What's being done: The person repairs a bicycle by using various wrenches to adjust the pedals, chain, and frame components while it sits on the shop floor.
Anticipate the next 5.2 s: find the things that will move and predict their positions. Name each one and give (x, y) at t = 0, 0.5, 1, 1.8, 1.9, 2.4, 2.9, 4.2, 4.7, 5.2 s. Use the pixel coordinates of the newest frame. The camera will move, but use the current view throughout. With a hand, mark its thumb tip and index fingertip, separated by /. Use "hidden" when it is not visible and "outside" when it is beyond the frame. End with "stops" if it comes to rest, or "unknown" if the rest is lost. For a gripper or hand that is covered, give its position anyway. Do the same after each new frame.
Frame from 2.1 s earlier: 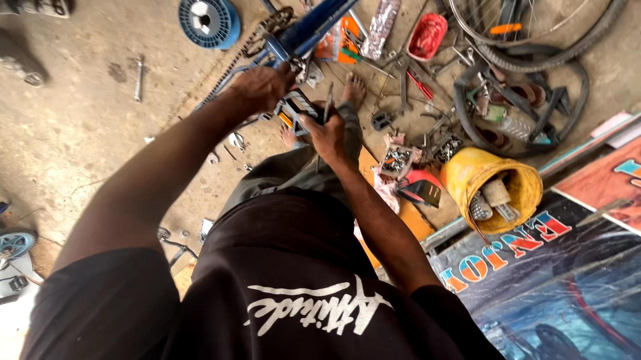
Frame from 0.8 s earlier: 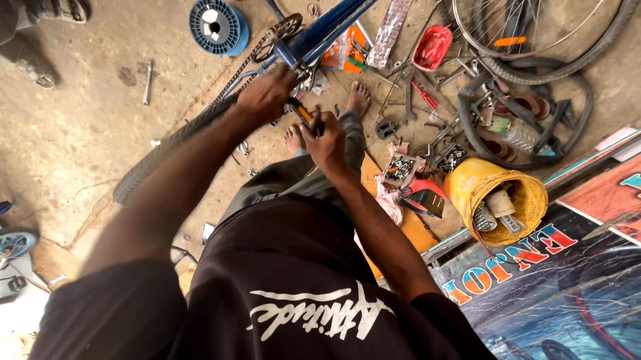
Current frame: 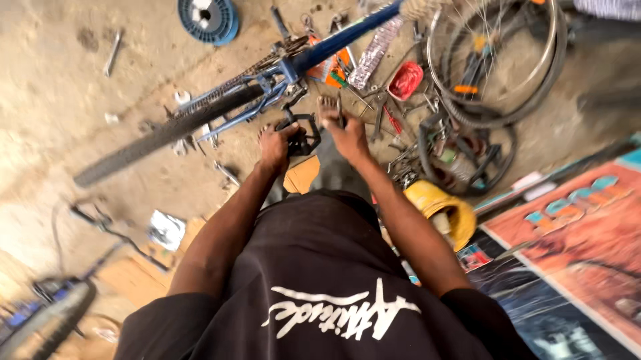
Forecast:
black bicycle pedal: (301, 134) (307, 131) (308, 130) (308, 131) (309, 132) (308, 132) (306, 130) (306, 129) (313, 125) (306, 132)
long flat pedal wrench: (340, 113) (325, 110) (316, 106) (317, 109) (320, 107) (313, 109) (374, 100) (333, 101) (240, 143) (237, 155)
left hand: (294, 124)/(297, 123) (305, 123)/(292, 110) (307, 121)/(292, 104) (307, 123)/(286, 96) (307, 123)/(286, 95) (307, 122)/(287, 96) (307, 122)/(285, 94) (305, 121)/(292, 97) (310, 121)/(296, 101) (300, 129)/(294, 109)
right hand: (325, 122)/(326, 117) (300, 110)/(292, 92) (290, 111)/(293, 96) (293, 106)/(294, 93) (296, 108)/(297, 94) (291, 109)/(292, 92) (358, 87)/(361, 86) (344, 90)/(339, 92) (244, 139)/(244, 142) (237, 153)/(235, 152)

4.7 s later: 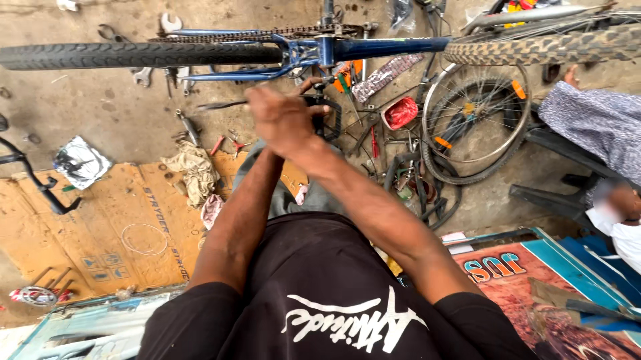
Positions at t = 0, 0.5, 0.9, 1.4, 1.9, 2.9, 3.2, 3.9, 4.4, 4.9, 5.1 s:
long flat pedal wrench: (255, 101) (249, 113) (393, 95) (377, 104) (380, 102) (399, 95) (362, 104) (384, 97) (243, 102) (391, 84) (373, 104)
left hand: (324, 111)/(318, 85) (312, 114)/(314, 92) (325, 112)/(316, 84) (327, 111)/(319, 80) (325, 113)/(317, 80) (325, 112)/(315, 78) (326, 111)/(318, 78) (327, 108)/(319, 80) (323, 108)/(314, 82) (326, 108)/(316, 78) (328, 107)/(319, 81)
right hand: (263, 99)/(261, 102) (250, 110)/(247, 107) (425, 96)/(413, 67) (418, 102)/(394, 97) (416, 98)/(394, 92) (422, 90)/(405, 86) (386, 95)/(373, 92) (391, 89)/(384, 88) (239, 106)/(242, 105) (429, 77)/(408, 75) (401, 95)/(384, 95)

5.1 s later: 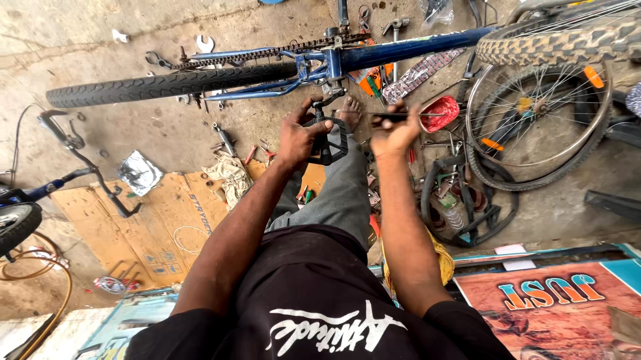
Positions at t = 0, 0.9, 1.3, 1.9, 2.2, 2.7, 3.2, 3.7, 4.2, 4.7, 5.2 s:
black bicycle pedal: (329, 141) (322, 143) (329, 142) (327, 141) (328, 140) (335, 136) (328, 143) (328, 143) (316, 151) (327, 143) (326, 143)
long flat pedal wrench: (389, 115) (354, 102) (209, 150) (366, 115) (386, 112) (274, 133) (367, 116) (362, 119) (330, 95) (395, 105) (366, 116)
left hand: (331, 126)/(322, 98) (331, 124)/(322, 96) (328, 128)/(320, 100) (330, 125)/(322, 97) (329, 123)/(321, 99) (328, 133)/(322, 121) (330, 127)/(323, 100) (330, 125)/(323, 100) (327, 127)/(319, 102) (330, 127)/(320, 99) (328, 136)/(311, 110)
right hand: (421, 103)/(400, 106) (339, 109)/(338, 101) (233, 148)/(227, 141) (384, 105)/(370, 106) (383, 111)/(371, 111) (268, 143)/(266, 137) (384, 108)/(375, 108) (377, 110)/(362, 109) (319, 107)/(313, 107) (383, 99)/(383, 89) (381, 106)/(372, 105)

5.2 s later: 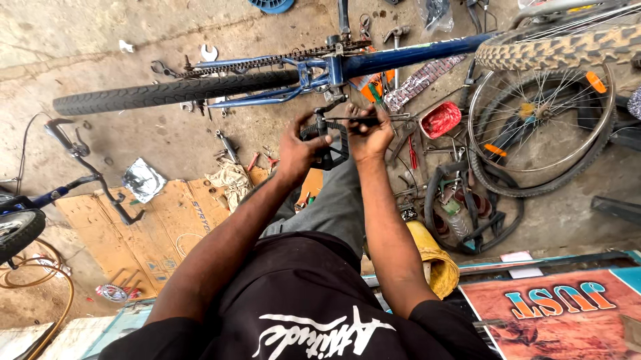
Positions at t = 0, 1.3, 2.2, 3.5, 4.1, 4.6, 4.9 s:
black bicycle pedal: (329, 146) (393, 96) (395, 93) (388, 89) (258, 104) (356, 89) (389, 98)
long flat pedal wrench: (369, 119) (421, 90) (434, 96) (414, 77) (338, 118) (440, 119) (436, 89)
left hand: (330, 139)/(313, 113) (404, 114)/(393, 108) (412, 116)/(401, 110) (414, 114)/(403, 109) (305, 138)/(299, 139) (385, 129)/(375, 127) (400, 124)/(378, 122)
right hand: (383, 109)/(374, 109) (430, 100)/(429, 93) (454, 113)/(453, 106) (405, 96)/(405, 80) (435, 117)/(384, 120) (552, 107)/(518, 97) (483, 115)/(461, 102)

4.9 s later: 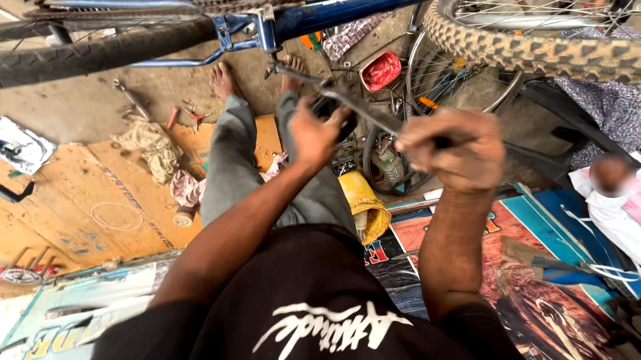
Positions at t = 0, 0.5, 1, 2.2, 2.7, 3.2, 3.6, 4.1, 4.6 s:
black bicycle pedal: (334, 113) (272, 92) (271, 153) (357, 100) (368, 91) (369, 97) (370, 95) (342, 81) (337, 76)
long flat pedal wrench: (386, 122) (263, 110) (336, 146) (418, 133) (322, 113) (314, 108) (317, 104) (296, 94) hidden
left hand: (344, 111)/(320, 107) (272, 84)/(265, 79) (286, 121)/(276, 119) (350, 86)/(346, 82) (374, 94)/(360, 100) (251, 157)/(247, 152) (288, 117)/(285, 117) (286, 79)/(278, 79) (213, 100)/(208, 93)
right hand: (431, 160)/(410, 140) (245, 142)/(241, 129) (425, 163)/(400, 161) (395, 147)/(387, 129) (264, 151)/(272, 142) (277, 126)/(272, 116) (351, 114)/(389, 72) (329, 91)/(340, 79) (326, 87)/(343, 80)

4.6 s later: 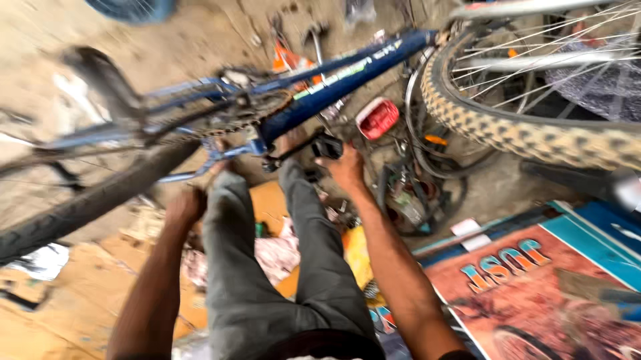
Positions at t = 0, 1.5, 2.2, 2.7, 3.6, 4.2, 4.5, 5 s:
black bicycle pedal: (327, 148) (329, 186) (339, 163) (337, 148) (336, 151) (312, 145) (321, 152) (327, 159)
long flat pedal wrench: hidden (294, 209) (296, 174) (291, 162) (276, 158) (264, 149) (267, 151) (297, 145)
left hand: (205, 190)/(201, 182) (260, 241)/(255, 239) (259, 210)/(260, 197) (273, 190)/(265, 187) (254, 177)/(256, 159) (243, 156)/(245, 152) (255, 152)/(254, 147) (266, 141)/(261, 135)
right hand: (318, 160)/(334, 149) (324, 195)/(341, 180) (327, 169)/(346, 164) (341, 156)/(344, 150) (331, 161)/(342, 150) (312, 154)/(321, 146) (316, 152)/(325, 151) (326, 155)/(340, 149)

